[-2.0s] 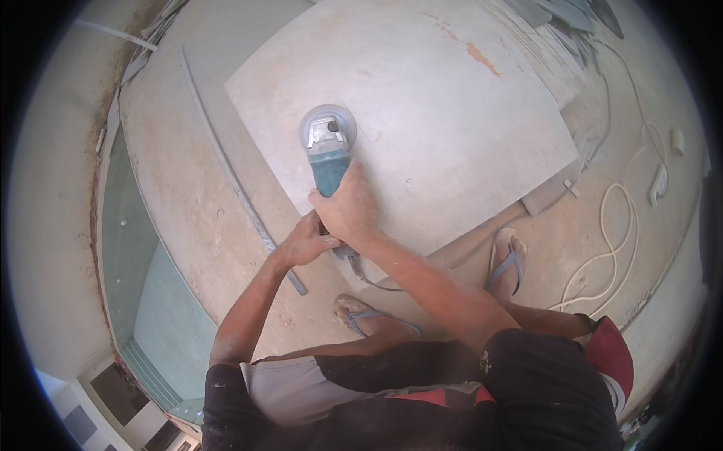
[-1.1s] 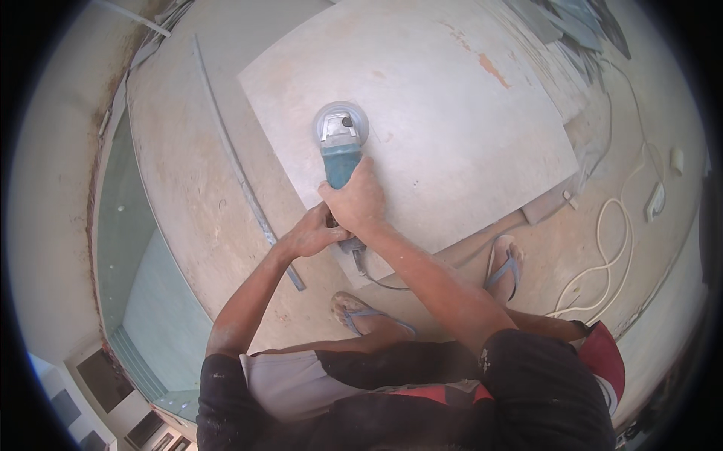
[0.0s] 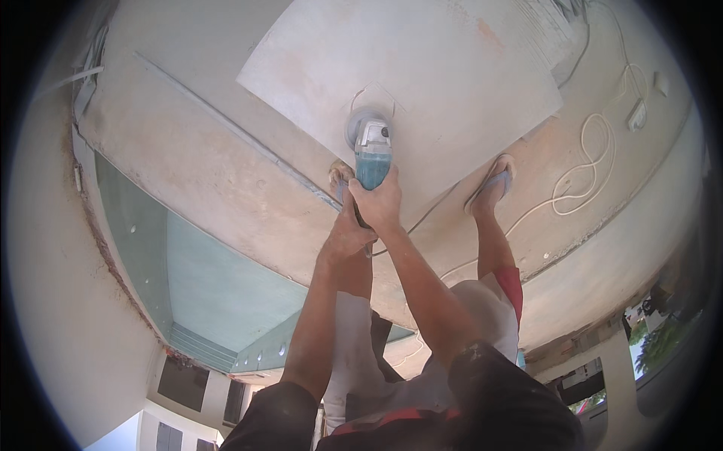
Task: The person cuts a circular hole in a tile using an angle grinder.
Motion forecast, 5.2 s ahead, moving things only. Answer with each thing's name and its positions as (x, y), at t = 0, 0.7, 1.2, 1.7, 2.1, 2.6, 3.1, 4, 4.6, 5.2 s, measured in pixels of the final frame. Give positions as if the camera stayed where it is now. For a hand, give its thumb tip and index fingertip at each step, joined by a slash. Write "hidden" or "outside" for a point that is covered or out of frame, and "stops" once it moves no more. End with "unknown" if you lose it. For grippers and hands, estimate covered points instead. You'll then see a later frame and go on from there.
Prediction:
teal and silver angle grinder: (372, 162) (362, 152) (359, 151) (358, 150) (358, 151) (359, 153) (360, 154) (364, 151) (366, 151) (371, 150)
left hand: (389, 229)/(364, 185) (365, 219)/(343, 177) (359, 214)/(339, 173) (356, 210)/(337, 170) (357, 208)/(340, 170) (356, 205)/(341, 168) (357, 202)/(342, 172) (363, 204)/(345, 168) (370, 209)/(348, 168) (376, 213)/(358, 170)
right hand: (352, 180)/(383, 168) (343, 164)/(370, 158) (339, 162)/(366, 159) (337, 159)/(366, 157) (337, 159)/(367, 157) (337, 159)/(367, 157) (339, 161)/(369, 155) (343, 159)/(373, 156) (346, 160)/(378, 155) (351, 163)/(383, 156)

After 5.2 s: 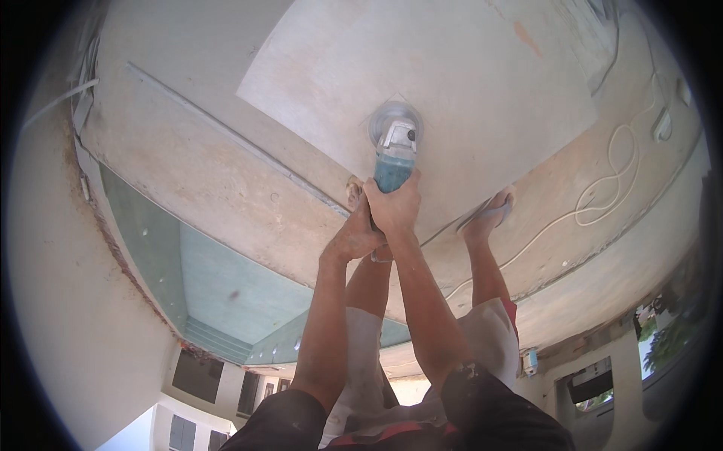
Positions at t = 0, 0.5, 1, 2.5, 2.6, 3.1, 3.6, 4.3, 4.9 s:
teal and silver angle grinder: (394, 166) (398, 165) (407, 171) (400, 165) (403, 165) (400, 164) (399, 164) (412, 171) (444, 166)
left hand: (400, 237)/(380, 187) (404, 237)/(385, 188) (406, 248)/(394, 200) (412, 244)/(391, 193) (413, 244)/(392, 193) (410, 243)/(389, 191) (406, 242)/(385, 192) (417, 250)/(397, 197) (496, 227)/(467, 191)
right hand: (372, 182)/(408, 171) (374, 183)/(411, 173) (383, 189)/(419, 177) (376, 185)/(414, 173) (379, 185)/(416, 173) (376, 184)/(414, 173) (375, 183)/(411, 172) (389, 189)/(424, 174) (441, 196)/(459, 156)

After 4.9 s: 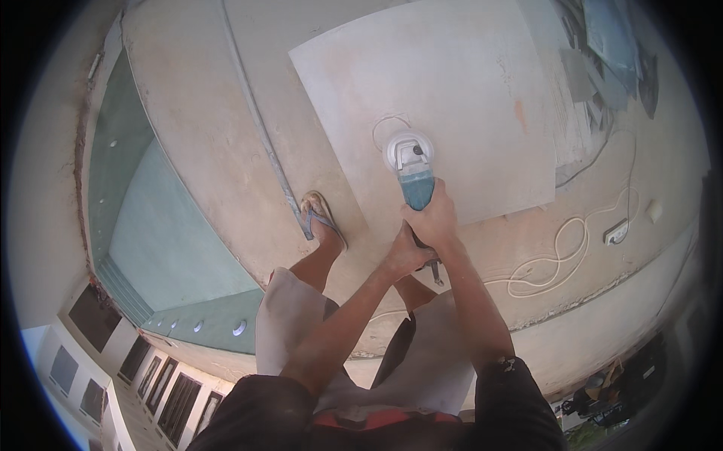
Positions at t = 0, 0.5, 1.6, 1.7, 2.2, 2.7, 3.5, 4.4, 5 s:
teal and silver angle grinder: (417, 184) (427, 171) (431, 160) (432, 159) (430, 158) stops
left hand: (441, 247)/(426, 214) (457, 225)/(460, 203) (457, 214)/(465, 198) (459, 213)/(465, 198) (459, 210)/(465, 194) (460, 209)/(465, 193) (461, 207)/(467, 190) stops
right hand: (406, 205)/(431, 182) (426, 197)/(443, 167) (424, 183)/(446, 158) stops

